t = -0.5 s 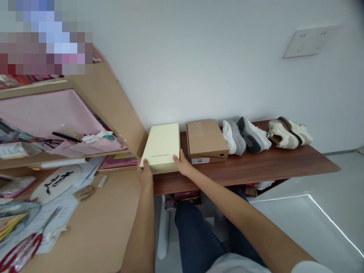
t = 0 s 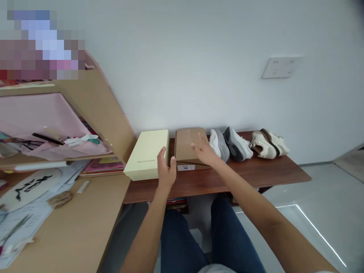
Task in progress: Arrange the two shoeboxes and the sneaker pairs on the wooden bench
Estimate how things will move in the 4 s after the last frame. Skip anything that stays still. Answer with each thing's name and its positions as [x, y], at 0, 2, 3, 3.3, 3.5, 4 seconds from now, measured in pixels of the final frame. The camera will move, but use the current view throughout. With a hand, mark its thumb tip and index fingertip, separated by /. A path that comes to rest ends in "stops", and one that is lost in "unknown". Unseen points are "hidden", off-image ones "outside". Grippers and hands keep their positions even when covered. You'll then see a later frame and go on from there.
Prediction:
left hand: [172, 158]/[165, 148] [170, 152]/[178, 147] [170, 158]/[168, 153] [170, 157]/[168, 151] stops

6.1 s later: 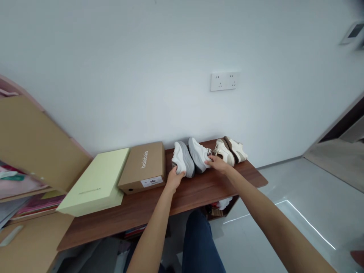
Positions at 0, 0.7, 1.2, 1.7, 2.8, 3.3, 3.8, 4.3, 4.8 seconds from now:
white sneaker with grey sole: [183, 159] [175, 153] [175, 157] [175, 158] stops
small cream sneaker with brown sole: [225, 152] [225, 152] [225, 152] [225, 152] [226, 151] [213, 147] [213, 147] stops
small cream sneaker with brown sole: [236, 149] [236, 149] [236, 149] [236, 149] [237, 148] [232, 143] [227, 145] stops
left hand: [184, 172]/[181, 166] [182, 168]/[181, 163] [180, 170]/[181, 167] [182, 169]/[180, 164] [228, 165]/[224, 163] [219, 159]/[219, 156] [218, 158]/[219, 154] [219, 157]/[220, 154] [222, 157]/[221, 149]
right hand: [204, 161]/[204, 161] [198, 161]/[197, 156] [195, 164]/[195, 160] [194, 162]/[195, 158] [241, 159]/[241, 156] [235, 154]/[234, 150] [230, 156]/[228, 150] stops

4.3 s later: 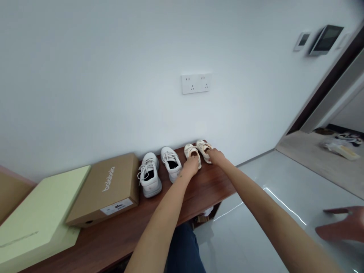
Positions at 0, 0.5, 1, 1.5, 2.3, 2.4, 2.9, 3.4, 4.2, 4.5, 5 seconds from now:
white sneaker with grey sole: [150, 174] [150, 174] [150, 174] [150, 174] [150, 174] [150, 174] [150, 174] [150, 174] [160, 169] [160, 171] [155, 177]
white sneaker with grey sole: [171, 163] [171, 163] [171, 163] [171, 163] [171, 163] [171, 163] [171, 163] [171, 163] [183, 164] [182, 167] [181, 171]
small cream sneaker with brown sole: [192, 155] [193, 154] [193, 156] [193, 156] [193, 155] [193, 154] [196, 156] [200, 158] stops
small cream sneaker with brown sole: [205, 150] [206, 150] [206, 151] [206, 151] [205, 150] [205, 149] [212, 151] [212, 155] stops
left hand: [197, 166]/[198, 162] [199, 165]/[199, 157] [196, 184]/[201, 179] [190, 252]/[194, 257] [204, 167]/[191, 157] [203, 163]/[192, 156] [197, 163]/[196, 163] [195, 182]/[186, 172] [154, 179]/[151, 180] [155, 181]/[154, 182] outside/[61, 264]
right hand: [209, 161]/[207, 156] [209, 160]/[208, 154] [214, 166]/[211, 164] [229, 219]/[226, 216] [206, 157]/[213, 149] [206, 157]/[211, 149] [221, 153]/[217, 152] [221, 156]/[224, 157] [189, 169]/[190, 168] [190, 173]/[195, 175] [180, 198]/[187, 189]

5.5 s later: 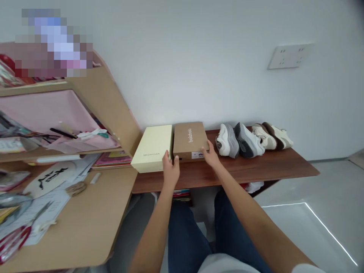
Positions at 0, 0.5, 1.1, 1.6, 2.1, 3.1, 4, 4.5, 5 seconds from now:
pale yellow shoebox: [153, 148] [153, 148] [153, 148] [153, 149] [156, 146] [163, 148] [160, 145] stops
brown cardboard shoebox: [191, 141] [195, 135] [198, 142] [199, 142] [199, 142] [199, 143] [199, 139] stops
left hand: [173, 157]/[166, 151] [181, 147]/[183, 143] [188, 152]/[180, 148] [127, 163]/[131, 159] [152, 152]/[142, 143] [167, 163]/[157, 153] unknown
right hand: [202, 148]/[207, 141] [210, 145]/[206, 144] [216, 154]/[217, 149] [166, 160]/[170, 153] [167, 156]/[165, 156] [197, 156]/[203, 144] unknown

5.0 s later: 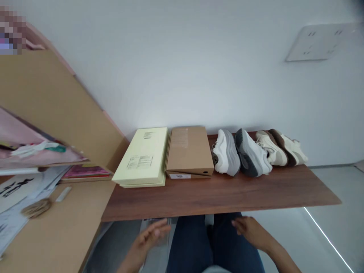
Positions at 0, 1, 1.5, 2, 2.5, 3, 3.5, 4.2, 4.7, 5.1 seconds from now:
pale yellow shoebox: [143, 157] [145, 157] [144, 159] [146, 157] [146, 157] [141, 157] [142, 157] [143, 157] [148, 157] [152, 157]
left hand: [159, 227]/[165, 222] [119, 188]/[120, 180] unknown
right hand: [234, 224]/[236, 238] [153, 183]/[157, 175] [158, 175]/[166, 169] [153, 170]/[166, 163] [154, 170]/[164, 160] unknown

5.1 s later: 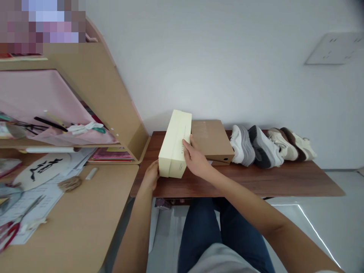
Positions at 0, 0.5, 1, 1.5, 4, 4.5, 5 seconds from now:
pale yellow shoebox: [175, 144] [170, 143] [161, 147] [162, 146] [167, 145] stops
left hand: [161, 163]/[163, 159] [152, 160]/[156, 158] [139, 153]/[140, 147] [143, 155]/[143, 150] [195, 145]/[189, 138] [188, 151]/[199, 147] [197, 157]/[199, 157]
right hand: [181, 149]/[180, 139] [182, 148]/[176, 142] [171, 160]/[183, 141] [172, 164]/[183, 146] unknown

